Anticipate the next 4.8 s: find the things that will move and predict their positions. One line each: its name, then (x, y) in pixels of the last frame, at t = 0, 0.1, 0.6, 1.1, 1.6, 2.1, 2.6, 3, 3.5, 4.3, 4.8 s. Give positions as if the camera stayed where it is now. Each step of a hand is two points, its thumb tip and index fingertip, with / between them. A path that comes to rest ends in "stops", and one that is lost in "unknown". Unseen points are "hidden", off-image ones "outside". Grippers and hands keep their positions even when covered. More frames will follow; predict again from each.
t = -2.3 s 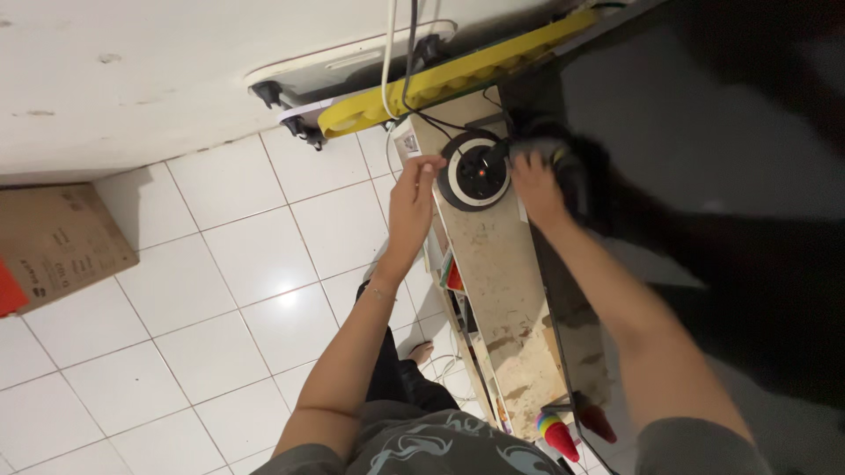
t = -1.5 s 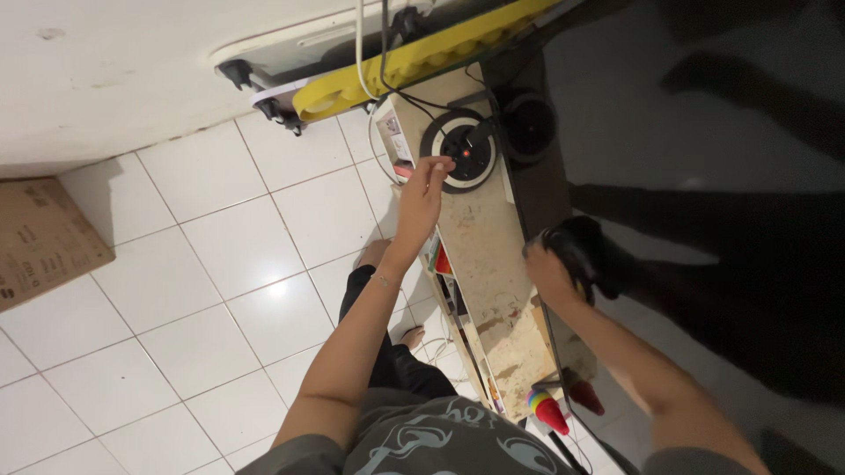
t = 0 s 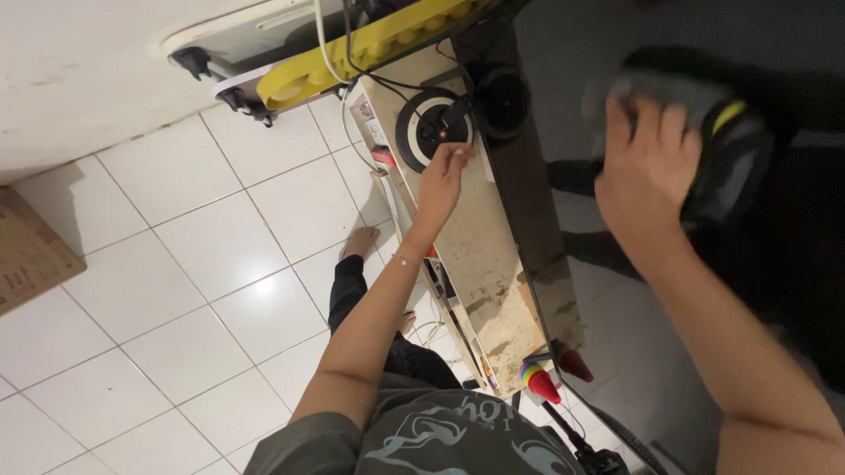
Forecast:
gray and yellow cleaning cloth: (676, 132) (679, 82) (697, 84) (677, 52) (523, 248) (494, 280) (473, 212) (586, 146) outside (651, 42) (651, 42)
left hand: (460, 150)/(467, 148) (463, 152)/(469, 149) (454, 152)/(461, 150) (440, 153)/(447, 150) (486, 189)/(482, 170) (513, 290)/(534, 237) (531, 73)/(546, 38) outside outside outside outside
right hand: (625, 162)/(620, 110) (623, 118)/(619, 69) (635, 127)/(646, 67) (612, 99)/(612, 50) (516, 254)/(523, 213) (503, 301)/(531, 275) (492, 230)/(496, 213) (599, 151)/(604, 177) outside (605, 36)/(658, 18) (614, 21)/(667, 15)

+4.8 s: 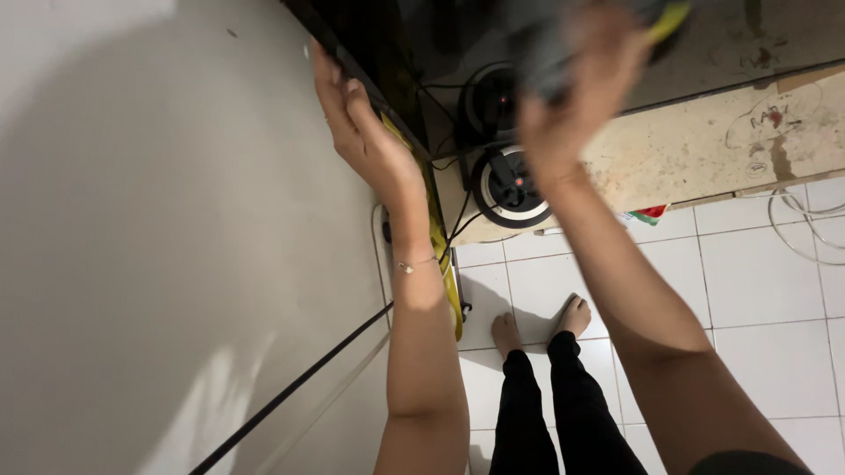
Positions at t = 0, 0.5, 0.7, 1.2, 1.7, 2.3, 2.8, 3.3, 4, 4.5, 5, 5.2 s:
gray and yellow cleaning cloth: (588, 40) (584, 5) (505, 52) (483, 59) (480, 89) (504, 111) (482, 100) (574, 314) (633, 435) (753, 459) outside outside
left hand: (349, 90)/(319, 42) (346, 90)/(320, 42) (336, 89)/(318, 39) (306, 106)/(316, 43) (307, 114)/(322, 53) (329, 111)/(323, 53) (323, 108)/(309, 58) (402, 184)/(360, 146) outside/(586, 409) outside outside outside
right hand: (526, 74)/(560, 22) (532, 45)/outside (499, 86)/(461, 34) (475, 87)/(431, 46) (477, 129)/(436, 86) (488, 139)/(461, 110) (471, 155)/(466, 102) (579, 308)/(606, 288) (710, 460)/(708, 419) (769, 455)/(762, 436) outside outside

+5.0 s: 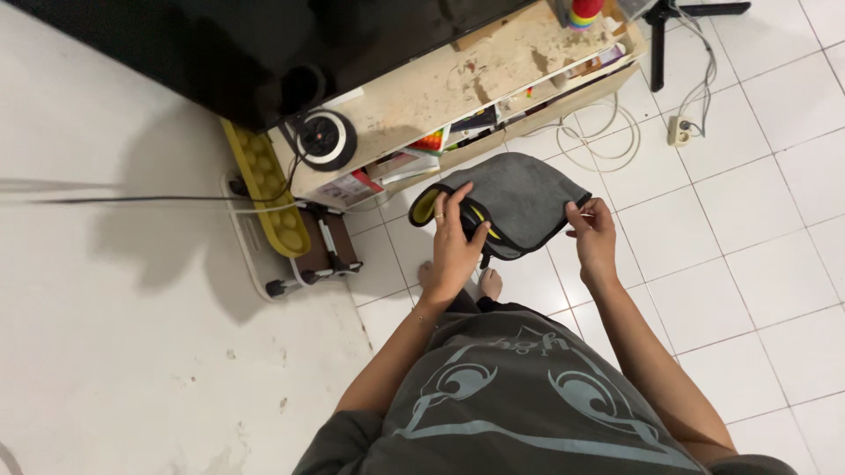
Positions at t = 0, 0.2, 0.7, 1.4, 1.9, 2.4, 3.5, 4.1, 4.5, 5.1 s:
gray and yellow cleaning cloth: (508, 202) (532, 187) (591, 163) (522, 70) (518, 85) (546, 101) (568, 169) (569, 135) (520, 120) (481, 95)
left hand: (489, 225)/(470, 187) (511, 212)/(494, 175) (600, 176)/(608, 155) (498, 140)/(498, 138) (498, 147)/(499, 146) (473, 161)/(472, 159) (554, 184)/(571, 128) (502, 126)/(507, 118) (439, 122)/(451, 135) (464, 112)/(450, 93)
right hand: (570, 204)/(579, 218) (610, 187)/(603, 189) (611, 147)/(617, 131) (523, 54)/(545, 21) (512, 76)/(539, 47) (554, 101)/(563, 78) (583, 157)/(568, 161) (630, 134)/(627, 106) (600, 89)/(601, 79) (480, 50)/(484, 29)

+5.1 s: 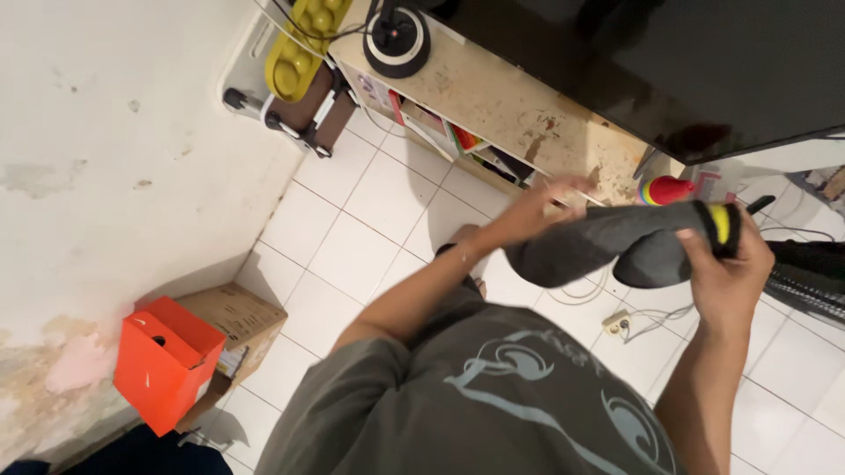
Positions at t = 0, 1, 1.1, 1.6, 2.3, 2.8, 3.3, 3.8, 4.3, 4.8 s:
gray and yellow cleaning cloth: (627, 244) (525, 182) (523, 162) (503, 84) (492, 73) (491, 63) (489, 77) (494, 69) (490, 70) (499, 70)
left hand: (585, 218)/(590, 191) (455, 156)/(459, 150) (434, 144)/(438, 135) (451, 104)/(439, 95) (451, 85)/(433, 79) (450, 76)/(430, 68) (450, 79)/(431, 76) (452, 76)/(437, 75) (450, 80)/(435, 88) (451, 80)/(434, 85)
right hand: (674, 227)/(691, 216) (527, 175)/(554, 140) (530, 153)/(559, 124) (493, 71)/(508, 43) (480, 76)/(476, 48) (490, 64)/(485, 38) (488, 86)/(493, 59) (488, 85)/(496, 56) (486, 74)/(485, 44) (485, 63)/(487, 35)

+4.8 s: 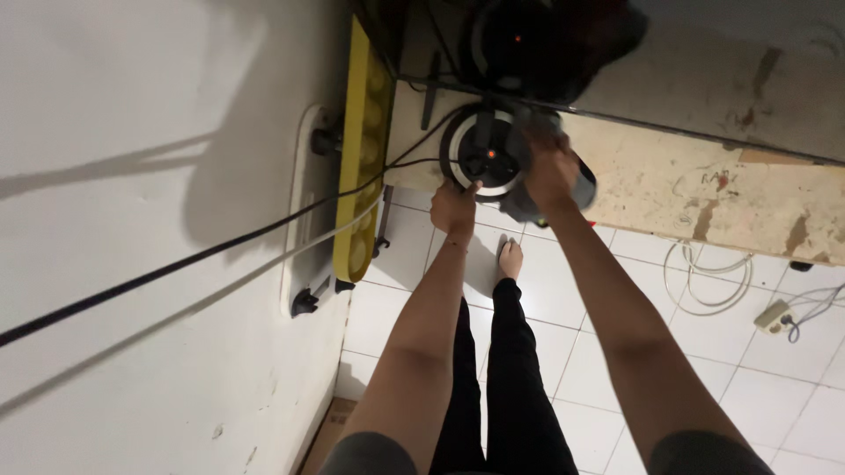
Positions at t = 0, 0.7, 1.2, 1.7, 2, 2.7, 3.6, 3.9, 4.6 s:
gray and yellow cleaning cloth: (548, 169) (553, 164) (551, 228) (475, 288) (473, 261) (439, 179) (447, 184) (441, 174) (435, 234)
left hand: (482, 183)/(461, 192) (486, 185)/(464, 191) (486, 180)/(456, 169) (483, 184)/(463, 182) (474, 244)/(459, 228) (458, 194)/(455, 174) (466, 193)/(463, 173) (464, 174)/(458, 153) (451, 238)/(444, 216)
right hand: (526, 159)/(523, 125) (521, 151)/(515, 113) (562, 195)/(568, 173) (462, 262)/(460, 249) (486, 246)/(482, 224) (545, 145)/(550, 127) stops

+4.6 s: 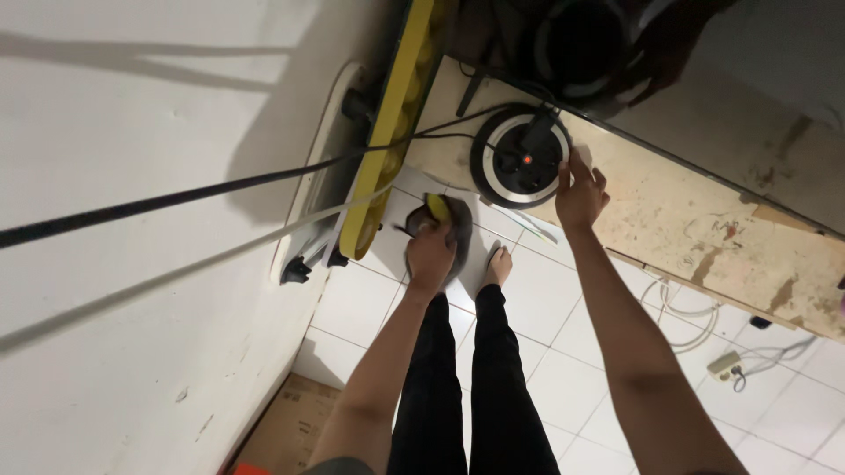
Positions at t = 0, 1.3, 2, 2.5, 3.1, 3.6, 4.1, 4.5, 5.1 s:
gray and yellow cleaning cloth: (438, 231) (564, 146) (555, 147) (540, 152) (544, 203) (549, 217) (541, 231) (535, 237) (515, 239)
left hand: (454, 238)/(451, 215) (505, 191)/(465, 171) (506, 189)/(461, 179) (498, 188)/(453, 180) (485, 199)/(448, 164) (483, 205)/(448, 167) (476, 210)/(443, 172) (474, 210)/(442, 175) (465, 212)/(430, 179)
right hand: (562, 164)/(573, 148) (494, 137)/(497, 134) (494, 153)/(478, 123) (503, 145)/(484, 116) (527, 191)/(539, 164) (541, 202)/(553, 176) (536, 218)/(547, 191) (526, 236)/(535, 214) (491, 229)/(507, 202)

